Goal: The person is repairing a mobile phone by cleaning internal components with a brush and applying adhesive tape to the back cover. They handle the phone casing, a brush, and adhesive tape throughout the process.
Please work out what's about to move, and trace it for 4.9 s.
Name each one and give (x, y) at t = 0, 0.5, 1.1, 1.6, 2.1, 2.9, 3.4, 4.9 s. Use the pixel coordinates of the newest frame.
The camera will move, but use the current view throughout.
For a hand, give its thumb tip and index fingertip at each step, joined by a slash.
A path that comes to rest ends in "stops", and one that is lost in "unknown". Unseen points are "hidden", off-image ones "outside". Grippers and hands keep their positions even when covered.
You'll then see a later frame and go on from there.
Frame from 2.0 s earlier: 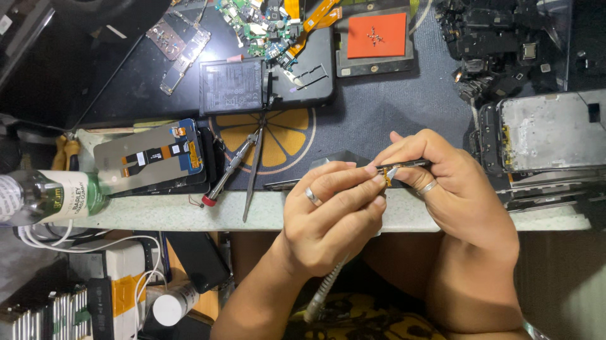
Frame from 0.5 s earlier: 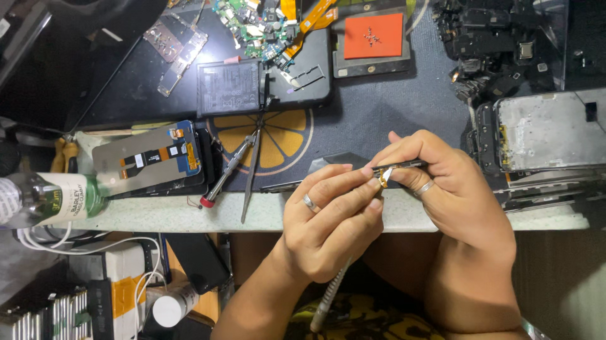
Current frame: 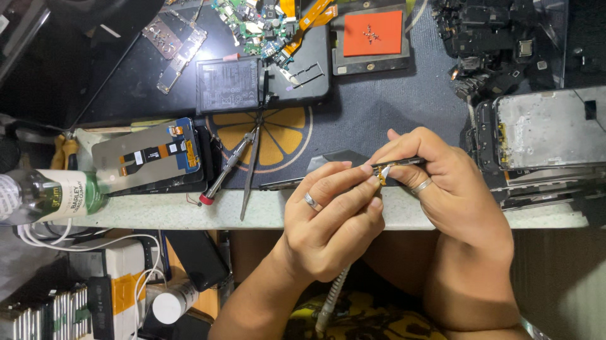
silver craft knife: (352, 251) (349, 249) (354, 248) (350, 249) (339, 248) (335, 247) (335, 248) (343, 254)
left hand: (382, 200)/(374, 201) (379, 202)/(373, 200) (381, 208)/(367, 213) (379, 202)/(366, 209) (371, 201)/(365, 202) (370, 208)/(366, 201) (369, 206)/(365, 201) (376, 203)/(368, 205)

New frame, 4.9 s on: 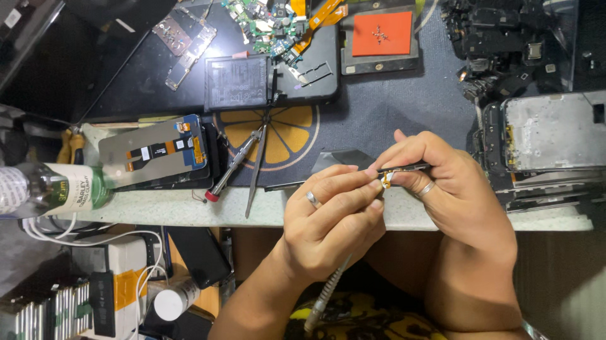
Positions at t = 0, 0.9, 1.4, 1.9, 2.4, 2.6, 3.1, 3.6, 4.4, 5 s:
silver craft knife: (349, 252) (348, 240) (343, 241) (343, 240) (344, 244) (346, 243) (343, 246) stops
left hand: (382, 202)/(375, 204) (379, 206)/(362, 215) (374, 211)/(375, 200) (370, 211)/(373, 201) (375, 205)/(365, 212) (376, 206)/(359, 217) (374, 205)/(359, 217) (374, 211)/(369, 206) (374, 211)/(367, 206) (377, 205)/(372, 202)

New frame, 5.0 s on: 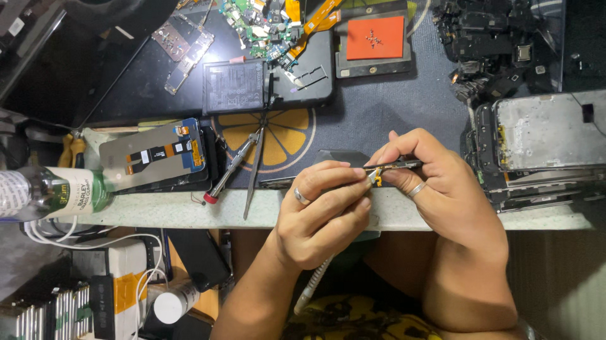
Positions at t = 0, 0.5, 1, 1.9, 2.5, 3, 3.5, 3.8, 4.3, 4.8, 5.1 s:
phone frame with orange flex cable: (341, 174) (342, 172) (341, 173) (345, 181) (348, 181) (348, 182) (347, 184) (347, 184) (346, 187) (342, 183) (342, 182)
silver craft knife: (335, 243) (337, 241) (342, 242) (337, 232) (335, 221) (332, 218) (336, 228) (334, 231) (328, 237) (334, 256) (334, 251)
left hand: (370, 204)/(365, 201) (372, 202)/(367, 199) (373, 202)/(368, 201) (367, 185)/(362, 190) (370, 179)/(358, 179) (368, 177)/(356, 177) (369, 188)/(362, 184) (366, 193)/(361, 190) (363, 195)/(355, 194) (365, 215)/(361, 218) (363, 206)/(360, 207)
right hand: (384, 175)/(385, 164) (383, 174)/(385, 163) (383, 172)/(385, 163) (384, 166)/(385, 152) (386, 161)/(385, 148) (384, 162)/(378, 148) (386, 169)/(381, 153) (386, 170)/(382, 154) (383, 178)/(373, 153) (380, 184)/(378, 167) (371, 181)/(384, 172)

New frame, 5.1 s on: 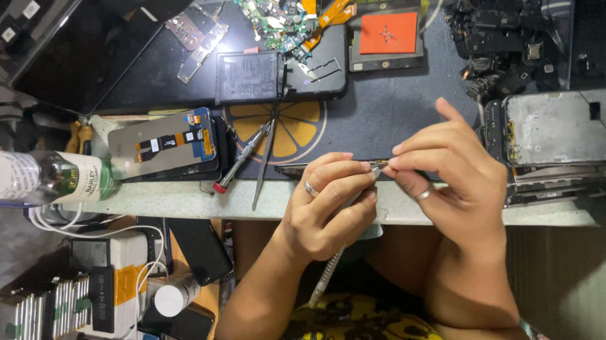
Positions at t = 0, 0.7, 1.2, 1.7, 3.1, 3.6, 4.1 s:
silver craft knife: (346, 237) (343, 236) (348, 231) (350, 228) (351, 226) (359, 225) (336, 223)
left hand: (374, 193)/(372, 194) (377, 193)/(373, 193) (384, 188)/(382, 185) (388, 187)/(385, 182) (390, 187)/(389, 182) (399, 186)/(391, 186) (379, 190)/(365, 192)
right hand: (382, 169)/(397, 159) (402, 159)/(409, 155) (414, 180)/(418, 147) (416, 169)/(411, 153) (410, 166)/(404, 155) (407, 166)/(404, 153) (409, 160)/(404, 147)

